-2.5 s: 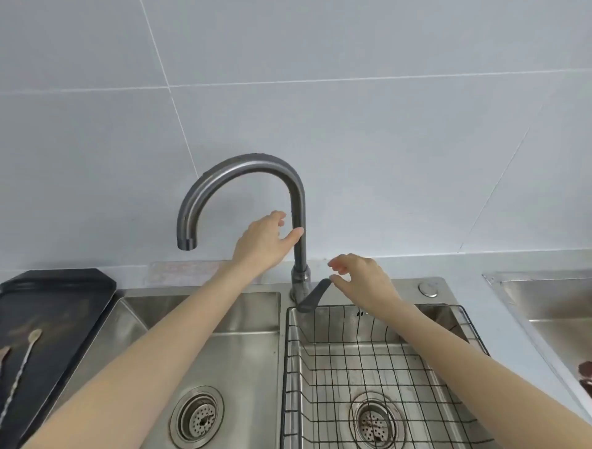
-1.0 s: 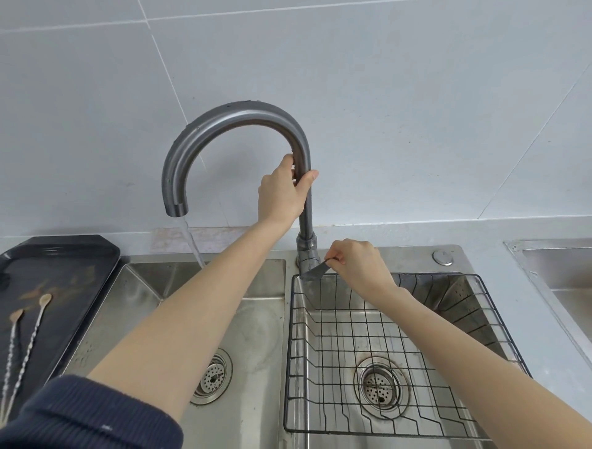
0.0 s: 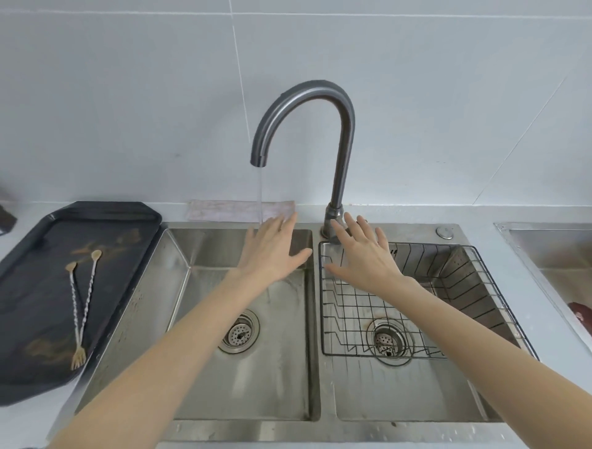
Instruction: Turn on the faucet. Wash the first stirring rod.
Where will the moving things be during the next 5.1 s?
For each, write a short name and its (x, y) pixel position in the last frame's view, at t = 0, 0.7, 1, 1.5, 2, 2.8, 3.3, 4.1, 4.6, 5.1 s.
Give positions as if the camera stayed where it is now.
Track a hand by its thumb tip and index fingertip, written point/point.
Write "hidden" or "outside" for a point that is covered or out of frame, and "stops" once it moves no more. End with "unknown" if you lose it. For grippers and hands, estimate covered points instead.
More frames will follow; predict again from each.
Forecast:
twisted metal stirring rod with spoon and fork ends: (75, 315) (75, 315) (75, 315) (75, 315) (71, 314) (141, 291) (221, 289) (246, 281) (243, 279) (248, 270)
left hand: (309, 247)/(292, 208) (191, 281)/(181, 246) (137, 280)/(131, 253) (85, 296)/(80, 293) (85, 314)/(75, 320) (148, 292)/(146, 294) (219, 289)/(224, 287) (241, 296)/(250, 297) (246, 290)/(246, 290) (243, 284)/(257, 280)
right hand: (322, 262)/(330, 215) (218, 299)/(236, 250) (167, 293)/(185, 258) (94, 306)/(107, 300) (68, 336)/(90, 333) (149, 328)/(148, 329) (246, 268)/(239, 268) (256, 231)/(260, 222) (255, 225)/(257, 219) (258, 211)/(255, 208)

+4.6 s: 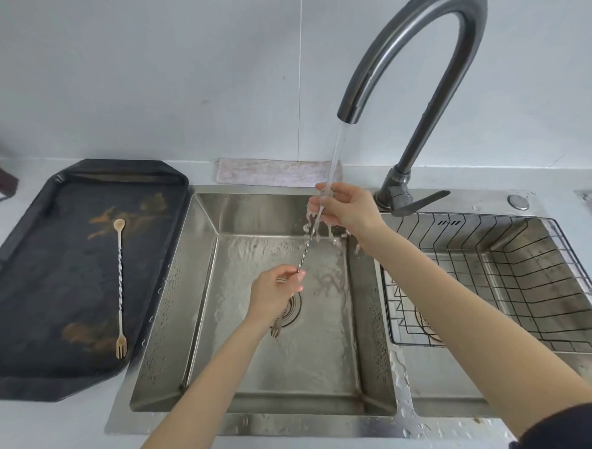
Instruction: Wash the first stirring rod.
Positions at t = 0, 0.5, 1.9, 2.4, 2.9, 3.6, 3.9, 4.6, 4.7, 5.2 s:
twisted metal stirring rod with spoon and fork ends: (302, 261) (308, 251) (322, 228) (328, 239) (331, 241) (327, 232) (325, 207) (316, 195) (306, 193) (271, 211)
left hand: (303, 271)/(306, 274) (299, 264)/(313, 259) (311, 222)/(322, 222) (329, 198)/(337, 190) (338, 179)/(345, 183) (339, 173)/(346, 174) (340, 175)/(345, 179) (308, 162)/(323, 155) (293, 157)/(311, 150) (239, 182)/(248, 177)
right hand: (317, 197)/(315, 188) (324, 180)/(318, 175) (325, 240)/(317, 234) (327, 261)/(316, 258) (325, 265)/(320, 267) (323, 247)/(321, 252) (319, 223)/(315, 227) (320, 217)/(315, 216) (319, 219)/(315, 217) (316, 251)/(310, 247)

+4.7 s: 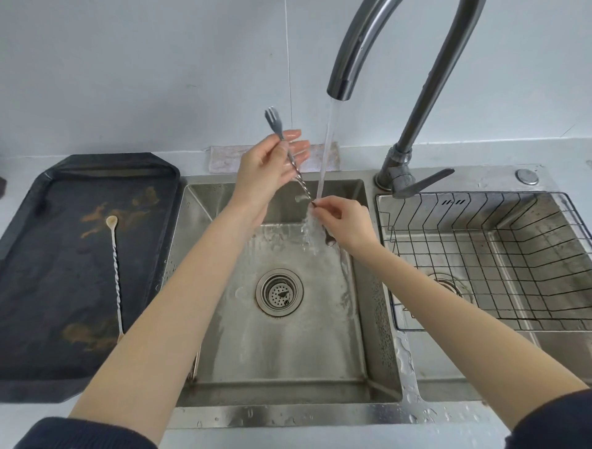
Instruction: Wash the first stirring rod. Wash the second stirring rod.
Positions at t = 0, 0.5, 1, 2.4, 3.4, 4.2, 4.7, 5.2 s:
twisted metal stirring rod with spoon and fork ends: (301, 180) (267, 201) (274, 259) (285, 290) hidden (278, 290) stops
twisted metal stirring rod with spoon and fork ends: (117, 280) (117, 280) (117, 280) (117, 280) (117, 280) (118, 283) (118, 275) (147, 246)
left hand: (284, 141)/(303, 132) (230, 171)/(238, 166) (239, 238)/(241, 236) (245, 280)/(244, 279) (116, 260)/(118, 250) (123, 274)/(114, 289) (117, 270)/(122, 282) (140, 242)/(145, 245)
right hand: (316, 205)/(312, 204) (316, 238)/(309, 235) (323, 272)/(319, 274) (319, 294)/(316, 279) (188, 282)/(189, 273) (108, 301)/(135, 293) (114, 296)/(128, 296) (145, 276)/(154, 271)

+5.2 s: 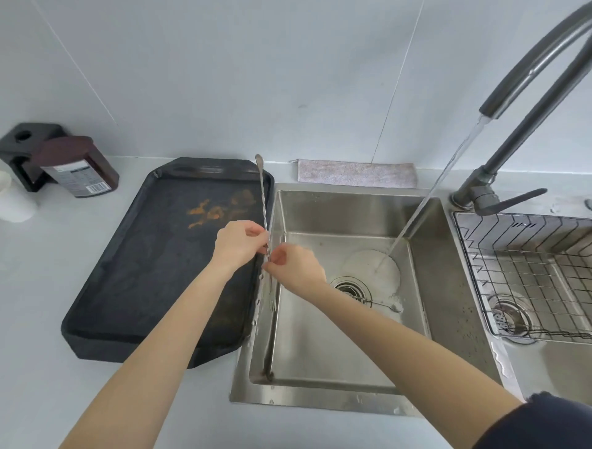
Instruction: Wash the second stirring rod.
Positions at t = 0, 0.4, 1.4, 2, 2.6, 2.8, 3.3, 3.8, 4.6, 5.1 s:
twisted metal stirring rod with spoon and fork ends: (266, 236) (323, 239) (400, 258) (401, 258) (402, 256) (407, 255) (413, 250) (413, 215) (384, 208) (370, 208)
left hand: (265, 230)/(269, 234) (325, 237)/(323, 236) (395, 264)/(397, 265) (392, 264)/(409, 268) (400, 261)/(412, 264) (405, 260)/(417, 264) (417, 251)/(429, 254) (411, 206)/(416, 206) (387, 204)/(391, 208) (377, 200)/(382, 205)
right hand: (267, 261)/(269, 259) (329, 252)/(330, 260) (419, 214)/(423, 209) (423, 204)/(430, 200) (418, 195)/(419, 192) (426, 189)/(430, 194) (434, 191)/(429, 174) (426, 219)/(420, 206) (426, 194)/(426, 185) (418, 172)/(412, 174)

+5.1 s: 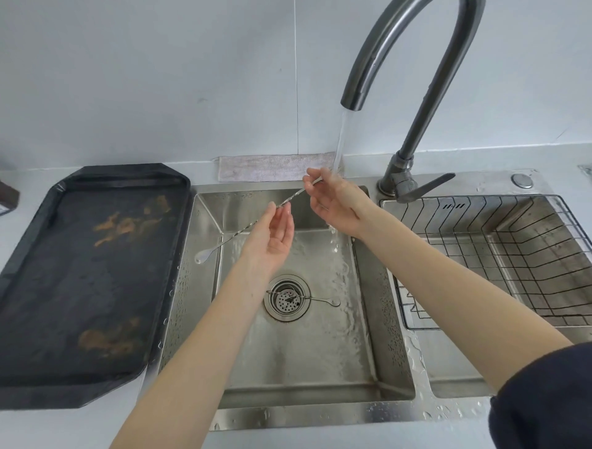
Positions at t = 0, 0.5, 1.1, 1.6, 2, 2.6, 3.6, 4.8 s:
twisted metal stirring rod with spoon and fork ends: (272, 211) (260, 213) (275, 218) (274, 230) (284, 231) (289, 234) (285, 306) (292, 309)
left hand: (278, 201)/(282, 207) (268, 200)/(271, 207) (277, 209)/(282, 216) (275, 221)/(282, 228) (286, 225)/(291, 228) (275, 225)/(277, 225) (260, 302)/(262, 297) (274, 305)/(265, 295)
right hand: (318, 167)/(308, 172) (311, 179)/(300, 178) (313, 168)/(310, 169) (324, 188)/(315, 188) (326, 193)/(326, 190) (356, 221)/(351, 219) (329, 301)/(323, 303) (327, 306)/(324, 291)

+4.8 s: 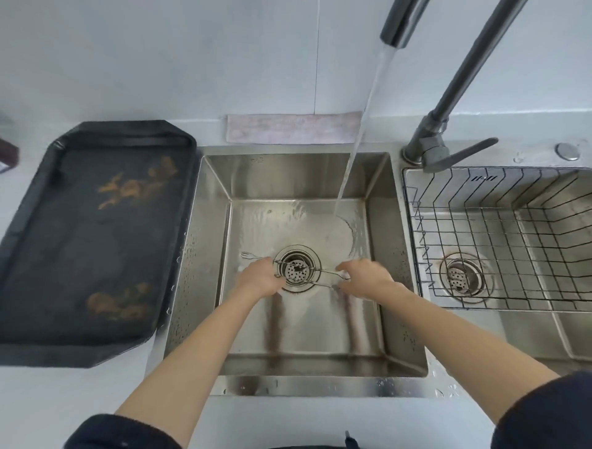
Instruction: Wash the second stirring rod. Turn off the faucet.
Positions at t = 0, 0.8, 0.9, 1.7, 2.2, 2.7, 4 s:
left hand: (284, 276)/(274, 266) (398, 196)/(388, 175) (427, 174)/(416, 152) (504, 60)/(471, 20) (495, 40)/(470, 29) (491, 47)/(474, 31) (281, 224)/(282, 198)
right hand: (338, 279)/(336, 264) (452, 200)/(436, 192) (479, 186)/(463, 176) (490, 145)/(479, 139) (483, 131)/(476, 131) (486, 131)/(477, 126) (337, 240)/(331, 216)

